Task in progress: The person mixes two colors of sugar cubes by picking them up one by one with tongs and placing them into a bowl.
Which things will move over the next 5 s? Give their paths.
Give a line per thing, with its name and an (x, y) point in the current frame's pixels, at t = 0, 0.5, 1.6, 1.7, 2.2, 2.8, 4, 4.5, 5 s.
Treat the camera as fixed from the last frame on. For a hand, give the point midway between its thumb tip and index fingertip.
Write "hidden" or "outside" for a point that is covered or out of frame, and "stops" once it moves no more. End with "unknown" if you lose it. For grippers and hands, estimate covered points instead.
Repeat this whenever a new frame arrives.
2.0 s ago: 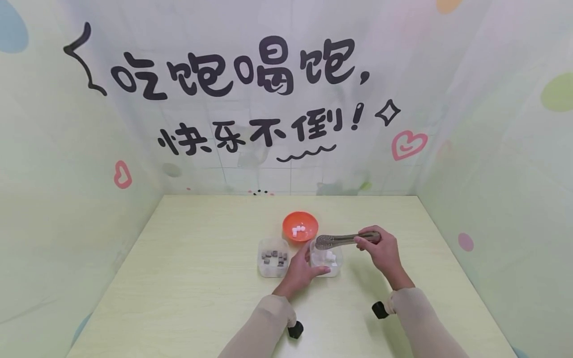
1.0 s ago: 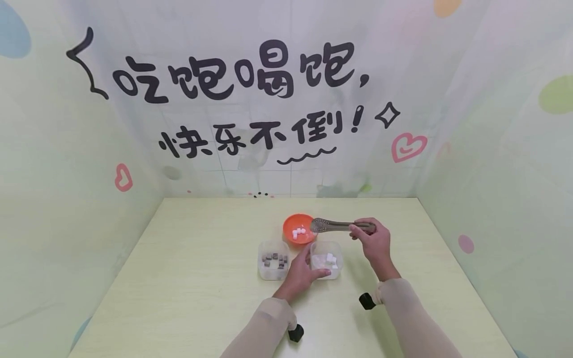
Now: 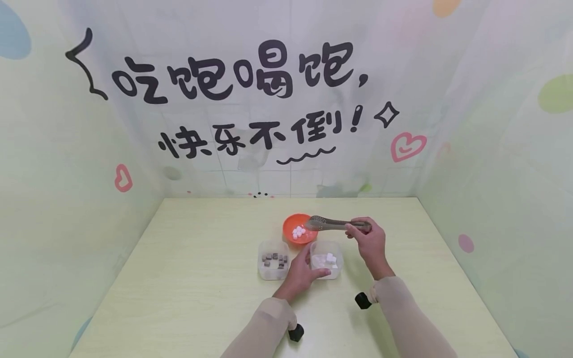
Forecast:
metal tongs: (337, 225) (343, 236) (346, 250) (346, 250) (345, 252) (349, 248) (340, 228) (335, 226) (339, 229)
right hand: (340, 223) (347, 233) (345, 249) (344, 249) (342, 250) (350, 244) (342, 226) (337, 224) (342, 226)

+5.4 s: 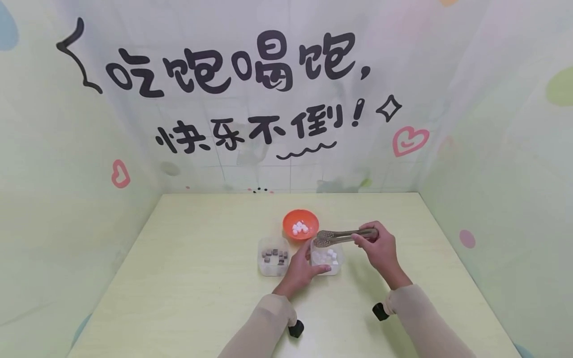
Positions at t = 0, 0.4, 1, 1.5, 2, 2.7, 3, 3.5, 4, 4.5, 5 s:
right hand: (348, 233) (346, 239) (343, 244) (343, 245) (342, 244) (346, 241) (342, 243) (341, 244) (348, 240) (355, 237) (353, 228)

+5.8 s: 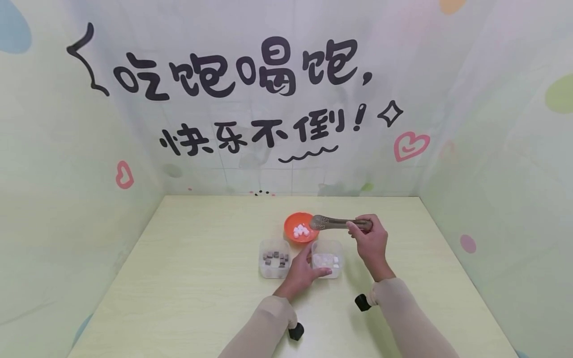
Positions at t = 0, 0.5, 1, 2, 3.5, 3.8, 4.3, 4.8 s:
metal tongs: (340, 224) (338, 222) (341, 226) (348, 245) (345, 253) (345, 252) (347, 246) (345, 244)
right hand: (344, 221) (341, 220) (345, 224) (352, 238) (344, 245) (345, 242) (350, 237) (348, 237)

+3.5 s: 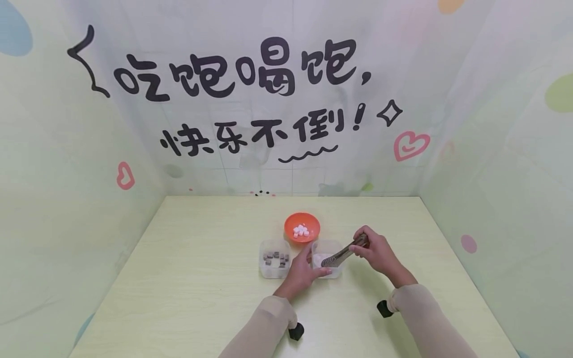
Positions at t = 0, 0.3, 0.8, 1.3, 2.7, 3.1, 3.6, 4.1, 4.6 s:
metal tongs: (345, 253) (345, 251) (346, 245) (345, 243) (343, 246) (348, 243) (347, 235) (342, 227) (338, 223)
right hand: (343, 244) (345, 242) (349, 236) (348, 236) (344, 241) (351, 238) (351, 232) (347, 226) (342, 222)

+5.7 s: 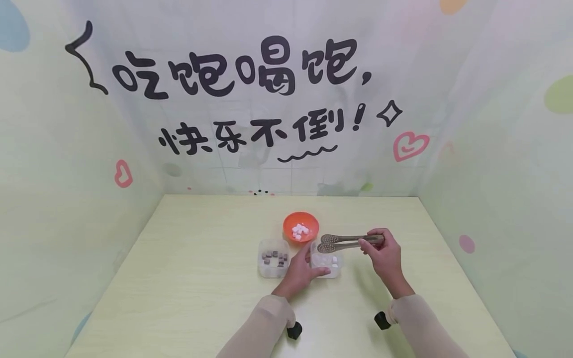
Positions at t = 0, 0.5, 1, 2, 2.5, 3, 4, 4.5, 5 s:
metal tongs: (349, 242) (351, 247) (347, 249) (345, 250) (347, 249) (344, 252) (346, 243) (346, 234) (344, 228)
right hand: (356, 237) (356, 239) (348, 237) (344, 241) (348, 241) (342, 244) (350, 235) (354, 228) (350, 222)

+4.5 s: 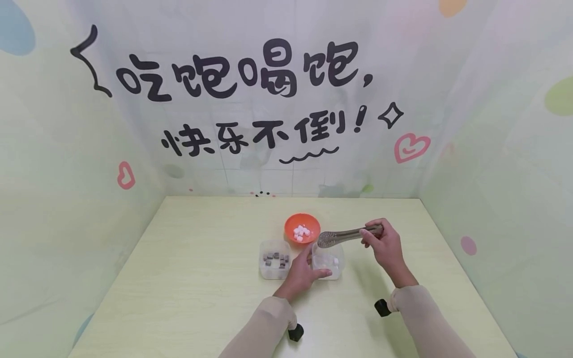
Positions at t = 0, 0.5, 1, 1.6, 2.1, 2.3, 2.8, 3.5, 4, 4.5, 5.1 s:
metal tongs: (348, 235) (346, 229) (343, 222) (341, 220) (342, 224) (346, 233) (351, 244) (347, 250) (344, 250) (346, 248) (347, 244)
right hand: (356, 229) (352, 223) (348, 218) (345, 216) (348, 220) (352, 227) (358, 236) (345, 241) (341, 242) (345, 241) (349, 236)

